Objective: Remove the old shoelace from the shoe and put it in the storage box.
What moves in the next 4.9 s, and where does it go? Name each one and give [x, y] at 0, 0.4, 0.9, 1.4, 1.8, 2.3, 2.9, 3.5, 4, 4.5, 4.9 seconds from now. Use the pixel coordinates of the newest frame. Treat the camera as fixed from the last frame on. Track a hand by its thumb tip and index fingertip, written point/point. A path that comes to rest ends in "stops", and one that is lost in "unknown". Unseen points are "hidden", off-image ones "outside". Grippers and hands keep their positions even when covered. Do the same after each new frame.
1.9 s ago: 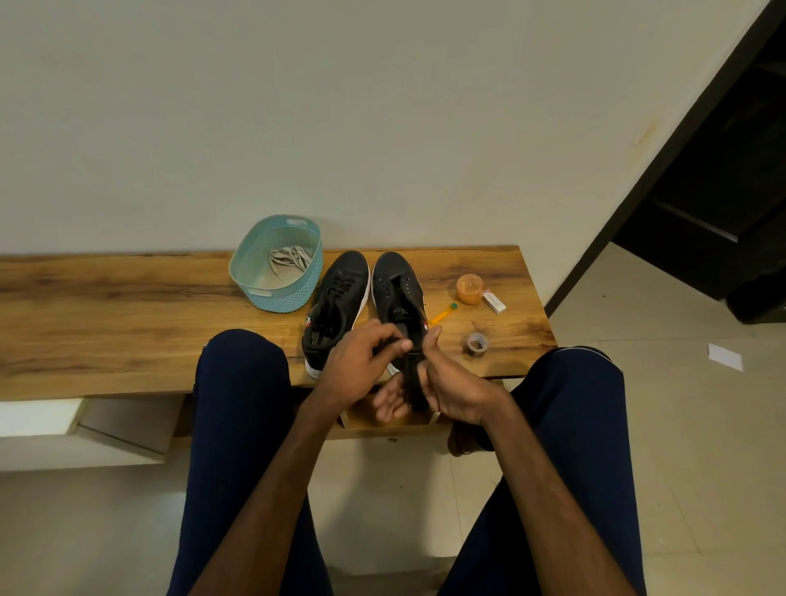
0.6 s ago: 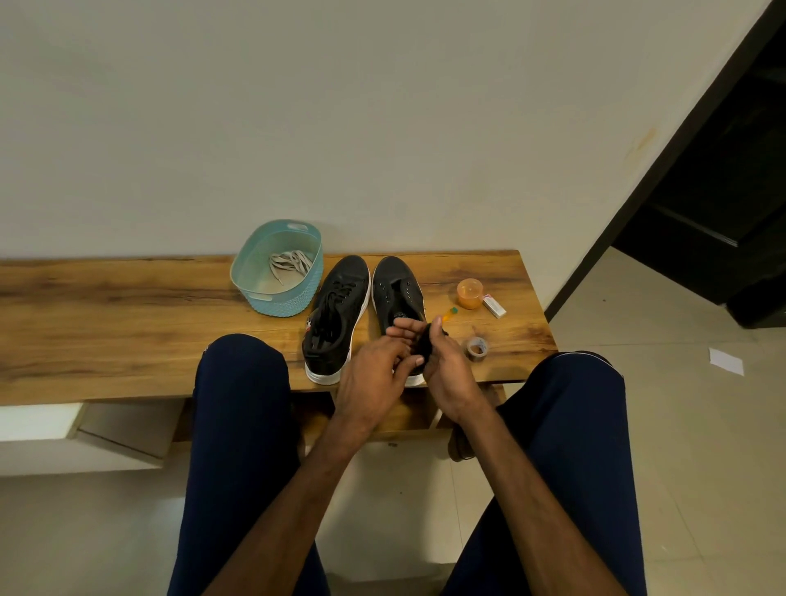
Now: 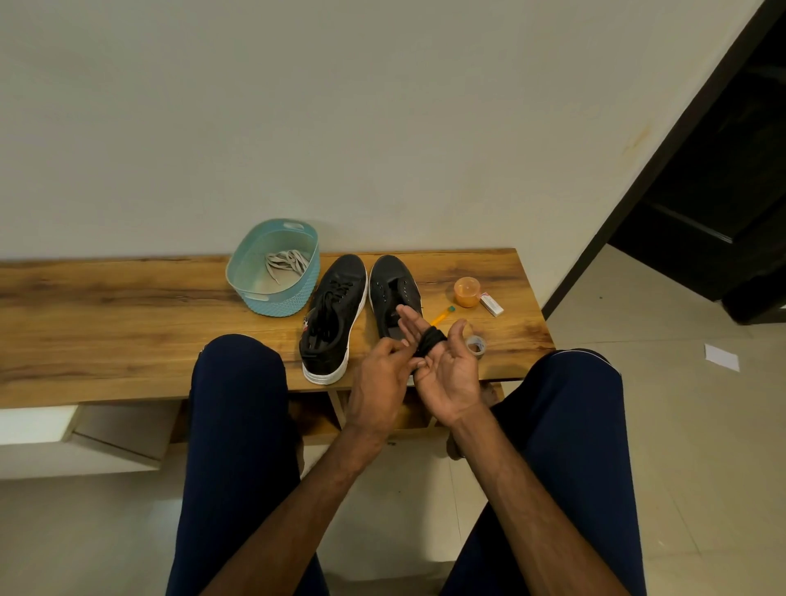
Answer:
black shoelace: [429, 342] [395, 354] [399, 356] [403, 357] [396, 348] [387, 338] [359, 329] [345, 330] [331, 336] [275, 280] [262, 260]
left hand: [417, 360]/[417, 345] [397, 347]/[397, 347] [391, 352]/[392, 354] [402, 360]/[400, 341] [391, 348]/[392, 345] [374, 332]/[380, 336] [350, 338]/[361, 332] [341, 347]/[345, 327] [319, 337]/[319, 326] [274, 282]/[274, 266] [216, 279]/[224, 249]
right hand: [461, 318]/[406, 312] [398, 332]/[375, 334] [391, 334]/[364, 361] [406, 329]/[380, 335] [396, 329]/[371, 351] [411, 324]/[393, 324] [367, 343]/[373, 326] [352, 337]/[357, 319] [342, 344]/[342, 326] [297, 288]/[297, 278] [278, 262]/[276, 254]

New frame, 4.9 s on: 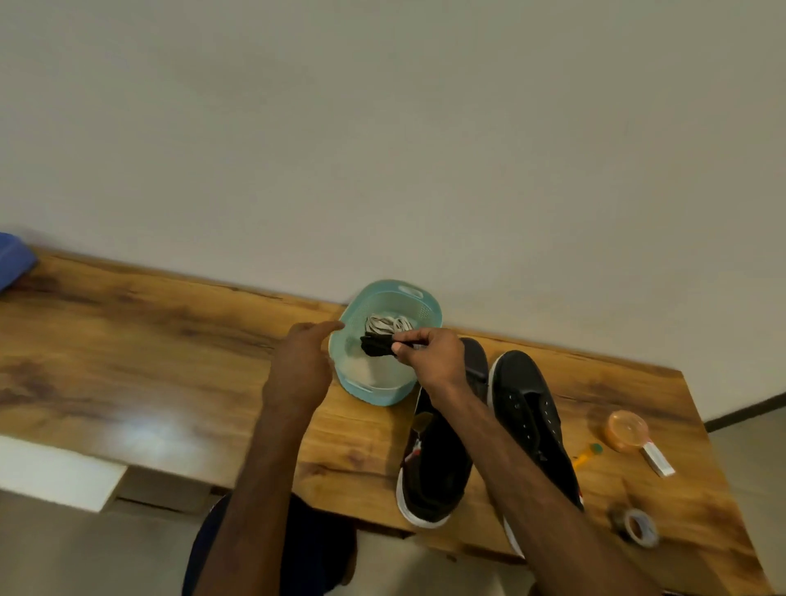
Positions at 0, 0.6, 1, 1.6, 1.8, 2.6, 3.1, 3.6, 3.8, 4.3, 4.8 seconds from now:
black sneaker with white sole: [440, 440] [440, 440] [440, 440] [440, 440] [440, 440] [453, 428] [469, 466] [465, 461] [466, 474] stops
black sneaker with white sole: [536, 436] [536, 436] [536, 436] [536, 436] [536, 436] [538, 452] [565, 438] [577, 459] stops
black shoelace: [379, 344] [347, 367] [349, 373] [344, 375] [348, 374] [365, 396] stops
black shoelace: [458, 397] [458, 397] [458, 397] [458, 397] [458, 397] [458, 397] [458, 397] [458, 397] [458, 421] [441, 417] [458, 417]
light blue plastic basket: [384, 342] [367, 342] [370, 340] [368, 340] [368, 341] [380, 361] stops
left hand: [321, 359]/[337, 321] [329, 400]/[332, 376] [332, 392]/[336, 375] [327, 375]/[332, 355] [326, 376]/[331, 356] [453, 506]/[442, 483] [463, 487]/[455, 475] [451, 450]/[455, 468] [434, 447]/[453, 460] [427, 438]/[412, 409] [435, 446]/[421, 417]
right hand: [394, 347]/[395, 335] [355, 364]/[352, 357] [363, 382]/[356, 366] [349, 375]/[349, 369] [350, 376]/[345, 366] [535, 534]/[521, 482] [529, 486]/[524, 446] [488, 495]/[487, 459] [486, 496]/[487, 468] [474, 497]/[456, 442] [561, 427]/[538, 426]

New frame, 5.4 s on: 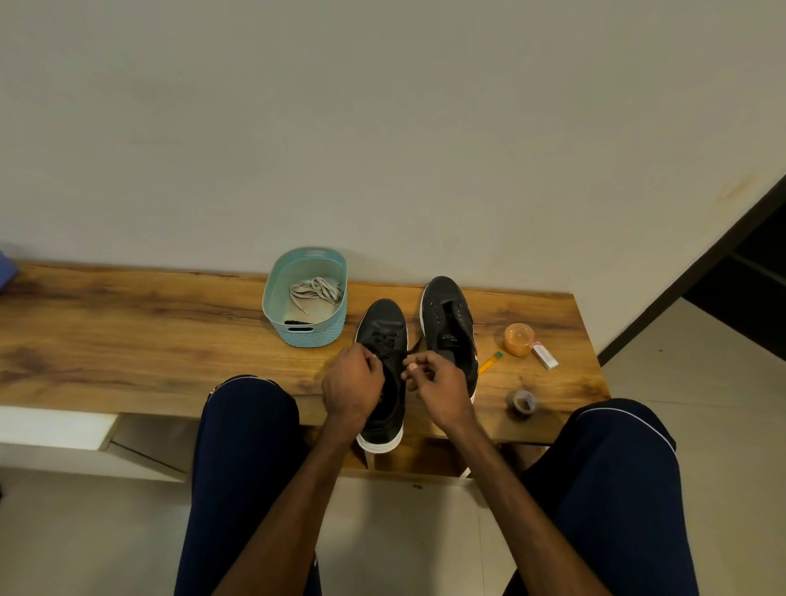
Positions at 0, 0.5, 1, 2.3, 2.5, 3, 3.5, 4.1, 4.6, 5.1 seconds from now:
black shoelace: [387, 347] [371, 349] [370, 348] [379, 349] [380, 350] [383, 353] [382, 361] [384, 361] stops
left hand: [373, 354]/[372, 365] [308, 328]/[312, 323] [331, 326]/[319, 312] [375, 369]/[376, 362] [363, 354]/[375, 349] [374, 365]/[379, 356] [349, 340]/[361, 339] [297, 327]/[301, 321] [386, 376]/[377, 346] [388, 373]/[378, 357]
right hand: [413, 366]/[406, 361] [402, 363]/[398, 340] [401, 369]/[402, 364] [388, 374]/[384, 351] [391, 366]/[384, 351] [385, 368]/[388, 361] [415, 330]/[396, 365] [467, 311]/[452, 320] [422, 345]/[416, 333] [395, 381]/[401, 360]

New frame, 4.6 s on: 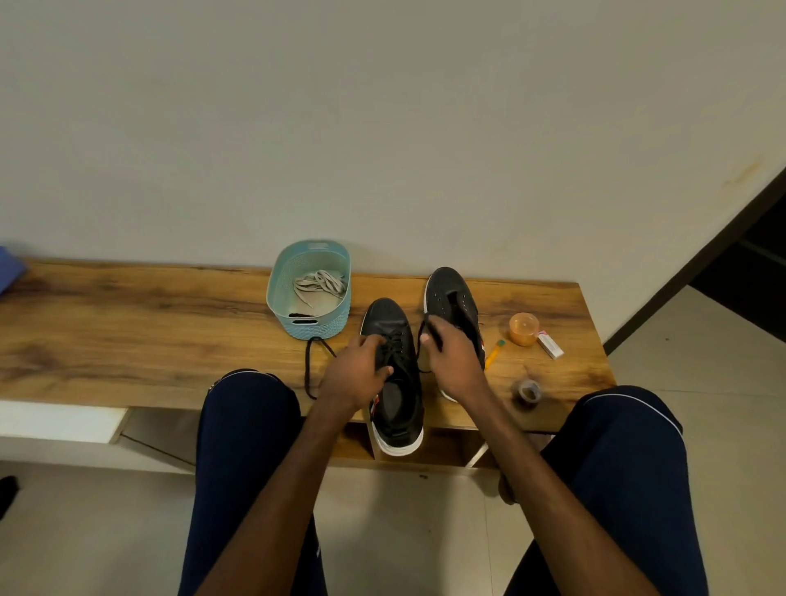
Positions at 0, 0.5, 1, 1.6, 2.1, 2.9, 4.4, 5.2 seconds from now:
left hand: [391, 367]/[382, 337] [393, 364]/[383, 348] [381, 353]/[377, 355] [394, 348]/[389, 347] [386, 355]/[388, 338] [385, 361]/[383, 341] [392, 355]/[384, 347] [398, 362]/[390, 351]
right hand: [426, 335]/[420, 323] [400, 372]/[406, 350] [401, 374]/[413, 345] [404, 372]/[415, 372] [402, 369]/[409, 361] [400, 373]/[414, 353] [406, 370]/[419, 353] [408, 369]/[421, 352]

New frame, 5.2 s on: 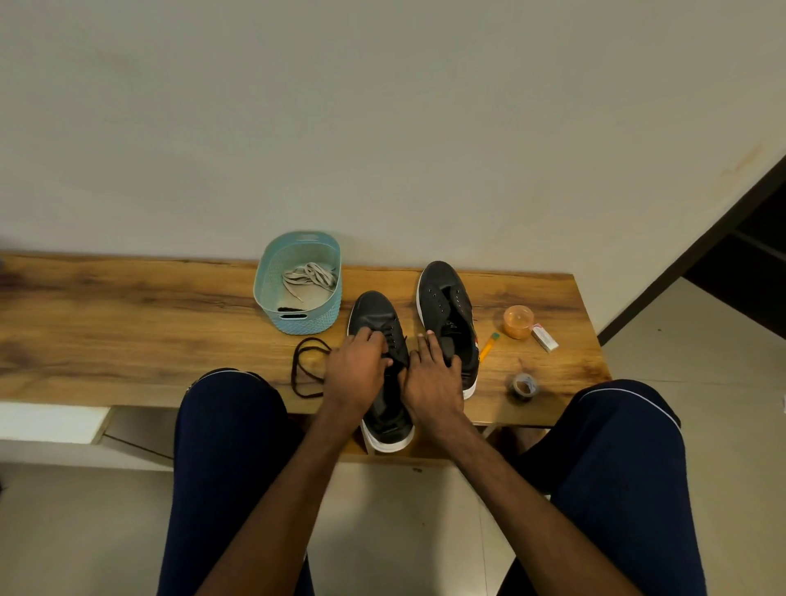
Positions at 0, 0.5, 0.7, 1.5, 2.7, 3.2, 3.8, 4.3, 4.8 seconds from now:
black shoelace: [381, 342] [360, 355] [372, 344] [376, 344] [372, 340] [383, 341] [383, 341] [392, 339] [385, 335]
left hand: [390, 357]/[382, 346] [334, 331]/[326, 328] [380, 368]/[358, 351] [366, 363]/[358, 363] [371, 364]/[354, 348] [372, 369]/[355, 350] [371, 365]/[355, 346] [385, 353]/[377, 325] [376, 339]/[369, 336]
right hand: [401, 364]/[414, 347] [398, 361]/[407, 335] [388, 363]/[384, 339] [378, 341]/[380, 346] [384, 347]/[384, 342] [479, 299]/[478, 295] [449, 301]/[443, 302] [426, 315]/[422, 302] [389, 362]/[402, 315]

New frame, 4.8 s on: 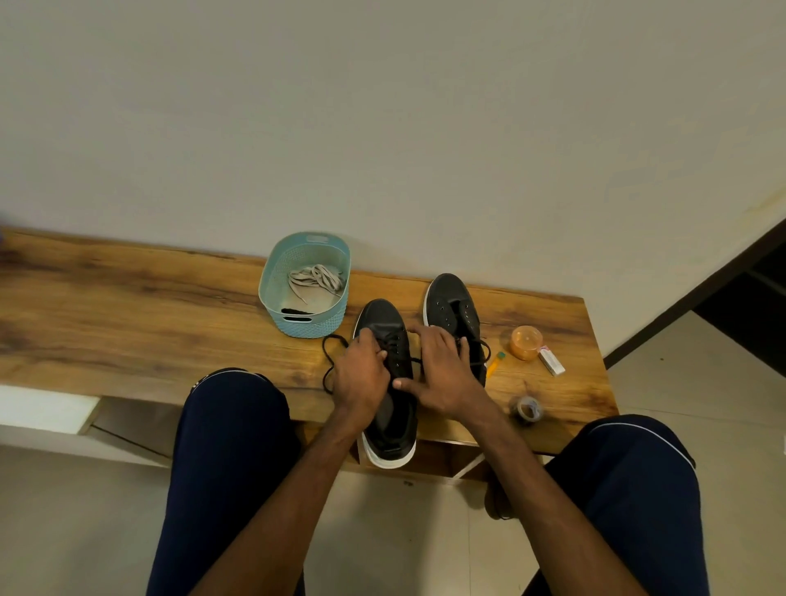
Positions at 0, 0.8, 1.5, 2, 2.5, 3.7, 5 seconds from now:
black sneaker with white sole: [388, 382] [391, 381] [389, 380] [386, 383] [390, 375] [397, 371] [403, 378]
black shoelace: [391, 347] [388, 345] [378, 343] [381, 350] [349, 348] [350, 358] [355, 360]
left hand: [381, 350]/[374, 346] [384, 344]/[381, 346] [331, 329]/[338, 330] [383, 348]/[381, 344] [316, 321]/[311, 306] [338, 325]/[334, 333] [402, 379]/[381, 363]
right hand: [393, 375]/[409, 328] [407, 375]/[421, 338] [405, 372]/[433, 327] [405, 372]/[435, 329] [414, 363]/[437, 327] [407, 359]/[409, 323] [403, 346]/[408, 346]

